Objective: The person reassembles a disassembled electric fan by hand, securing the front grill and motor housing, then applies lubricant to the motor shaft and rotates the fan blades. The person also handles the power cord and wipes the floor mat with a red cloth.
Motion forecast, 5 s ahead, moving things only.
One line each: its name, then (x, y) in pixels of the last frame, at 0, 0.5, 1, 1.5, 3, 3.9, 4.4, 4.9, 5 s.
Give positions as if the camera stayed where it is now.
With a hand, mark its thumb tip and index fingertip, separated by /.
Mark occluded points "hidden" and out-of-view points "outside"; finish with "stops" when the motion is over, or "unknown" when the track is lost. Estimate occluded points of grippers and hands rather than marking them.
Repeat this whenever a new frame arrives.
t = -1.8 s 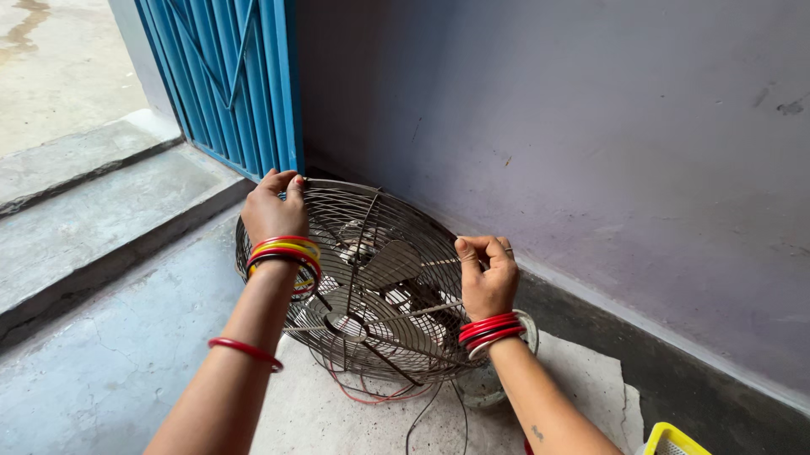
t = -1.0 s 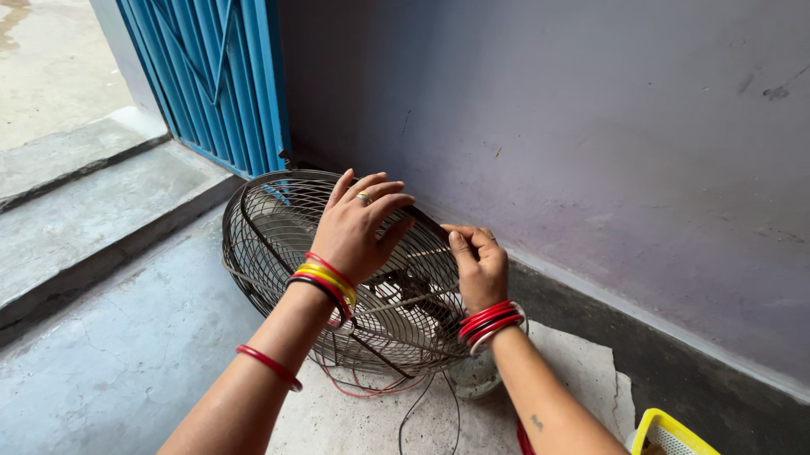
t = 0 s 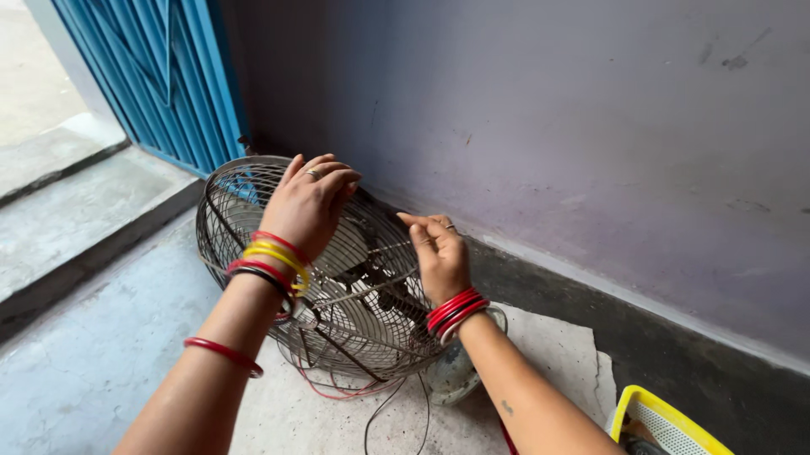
metal table fan with wire grill: (339, 281) (342, 285) (343, 286) (338, 291) (309, 305) (304, 299) (310, 295) (320, 293) (319, 296)
left hand: (352, 185)/(356, 176) (359, 201)/(366, 185) (357, 206)/(366, 187) (345, 238)/(354, 220) (332, 262)/(333, 247) (344, 248)/(346, 240) (358, 242)/(356, 234) (365, 239)/(360, 228) (365, 242)/(358, 228)
right hand: (413, 226)/(402, 219) (413, 235)/(403, 225) (396, 228)/(400, 226) (384, 260)/(393, 254) (365, 285)/(378, 278) (377, 268)/(381, 253) (388, 264)/(382, 248) (387, 262)/(385, 248) (388, 257)/(385, 247)

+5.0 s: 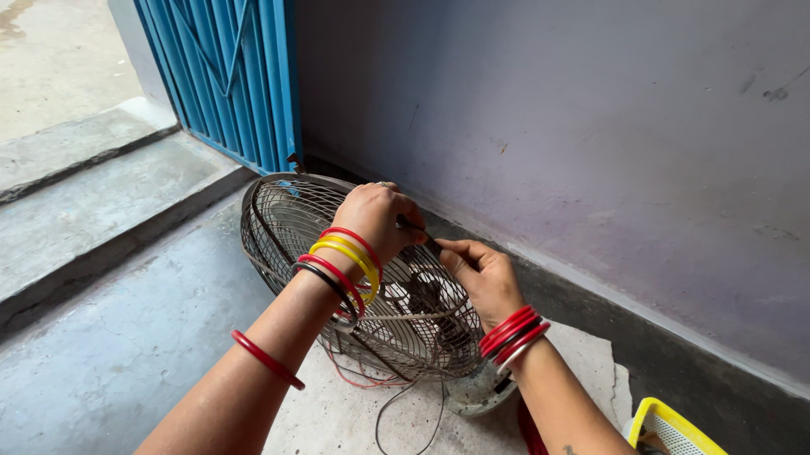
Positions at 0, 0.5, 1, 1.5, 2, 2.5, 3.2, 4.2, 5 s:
metal table fan with wire grill: (372, 283) (373, 286) (377, 285) (383, 288) (377, 278) (377, 271) (381, 271) (391, 269) (383, 271)
left hand: (421, 237)/(415, 223) (421, 234)/(421, 224) (432, 226)/(431, 220) (434, 221)/(435, 215) (429, 200)/(438, 198) (420, 202)/(429, 176) (422, 204)/(432, 175) (441, 191)/(439, 186) (437, 202)/(444, 202)
right hand: (441, 254)/(437, 244) (439, 251)/(439, 245) (443, 245)/(443, 239) (453, 236)/(448, 221) (450, 218)/(453, 210) (453, 212)/(453, 205) (454, 214)/(454, 211) (459, 207)/(463, 204) (456, 218)/(458, 212)

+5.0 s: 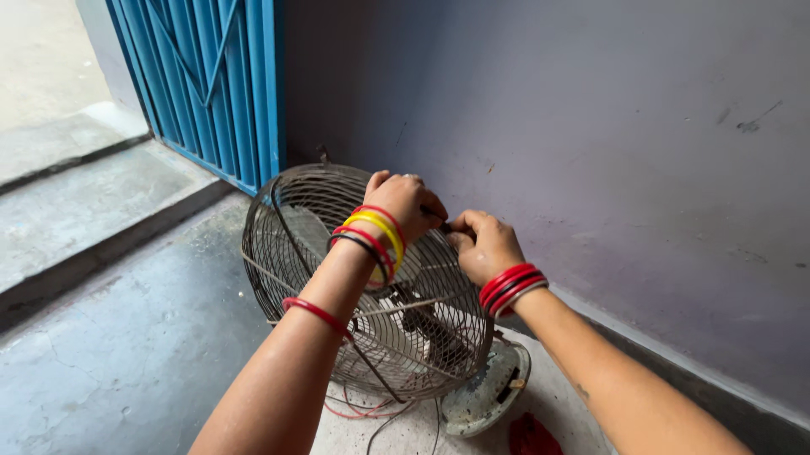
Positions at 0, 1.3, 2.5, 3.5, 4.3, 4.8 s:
left hand: (434, 219)/(441, 218) (427, 264)/(419, 216) (431, 266)/(424, 217) (431, 243)/(411, 217) (438, 236)/(438, 232) (319, 173)/(301, 156)
right hand: (453, 235)/(454, 230) (453, 253)/(441, 235) (442, 267)/(449, 243) (445, 252)/(447, 245) (450, 259)/(454, 247) (466, 249)/(466, 244)

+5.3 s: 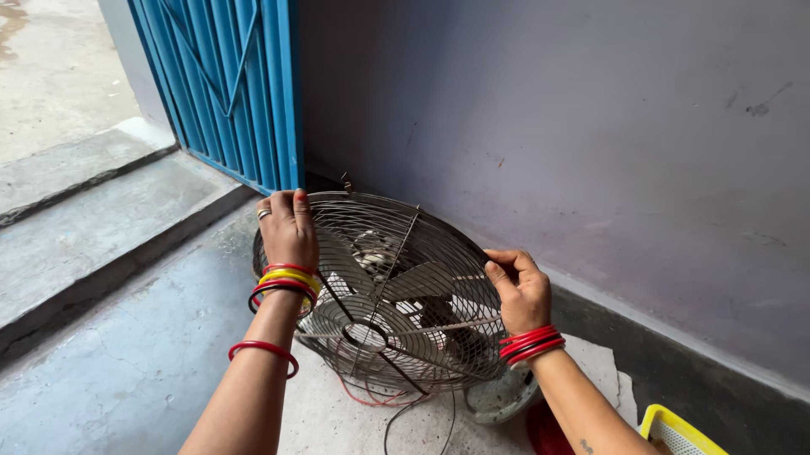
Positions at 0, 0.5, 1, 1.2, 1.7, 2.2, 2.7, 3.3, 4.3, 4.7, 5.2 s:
metal table fan with wire grill: (392, 298) (423, 284) (497, 294) (522, 294) (554, 301) (533, 290) (549, 297) (493, 280) (494, 278) (488, 274) (489, 272)
left hand: (300, 193)/(297, 197) (390, 164)/(379, 169) (566, 183)/(542, 181) (611, 185)/(588, 182) (679, 214)/(665, 187) (730, 340)/(715, 336) (687, 312)/(680, 311) (677, 304)/(669, 309) (652, 289)/(643, 286) (652, 294)/(645, 288) (665, 298)/(655, 298)
right hand: (489, 263)/(489, 255) (566, 280)/(564, 271) (655, 325)/(653, 317) (669, 336)/(661, 327) (685, 334)/(678, 334) (682, 339)/(672, 340) (642, 356)/(634, 341) (620, 372)/(616, 353) (579, 377)/(589, 356) (570, 368)/(581, 354) (573, 374)/(572, 363)

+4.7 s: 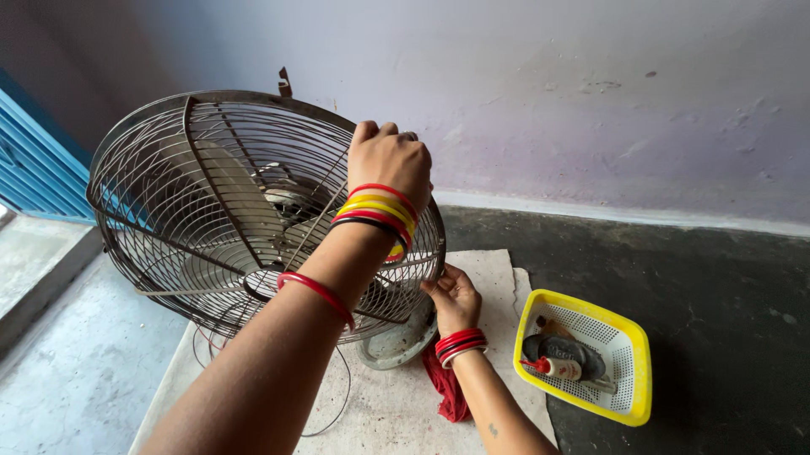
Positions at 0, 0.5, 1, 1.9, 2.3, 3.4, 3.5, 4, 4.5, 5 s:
metal table fan with wire grill: (271, 222) (274, 219) (257, 215) (249, 211) (249, 212) (268, 223) (269, 223) (284, 227) (328, 245) (361, 281)
left hand: (421, 181)/(411, 178) (430, 181)/(422, 185) (426, 246)/(417, 246) (410, 238)/(407, 241) (410, 234)/(406, 237) (456, 241)/(444, 246) (433, 221)/(419, 217) (434, 195)/(420, 197) (511, 188)/(514, 174) (473, 182)/(460, 179)
right hand: (424, 282)/(437, 265) (437, 287)/(437, 277) (412, 279)/(411, 278) (417, 267)/(409, 269) (425, 282)/(415, 274) (440, 282)/(433, 275) (439, 287)/(434, 281) (451, 247)/(448, 236) (489, 242)/(487, 233) (526, 272)/(523, 260)

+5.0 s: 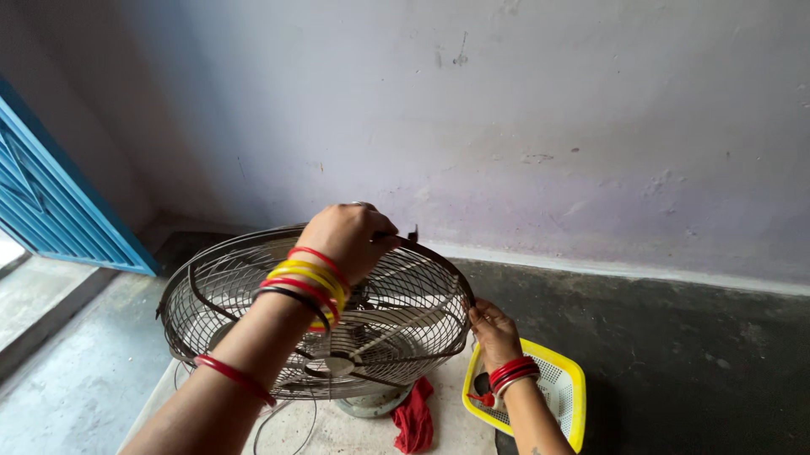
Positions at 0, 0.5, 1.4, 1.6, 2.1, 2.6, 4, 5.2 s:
metal table fan with wire grill: (324, 316) (324, 318) (321, 322) (322, 325) (323, 333) (318, 339) (340, 293) (353, 285)
left hand: (398, 239)/(392, 236) (391, 241)/(403, 245) (297, 220)/(304, 202) (308, 218)/(311, 198) (325, 248)/(313, 222) (294, 259)/(281, 238) (284, 352)/(335, 335) (306, 298)/(333, 308)
right hand: (471, 312)/(469, 302) (467, 243)/(455, 230) (421, 248)/(420, 228) (429, 248)/(426, 234) (355, 255)/(362, 230) (340, 274)/(369, 233) (260, 277)/(296, 235) (313, 296)/(315, 243)

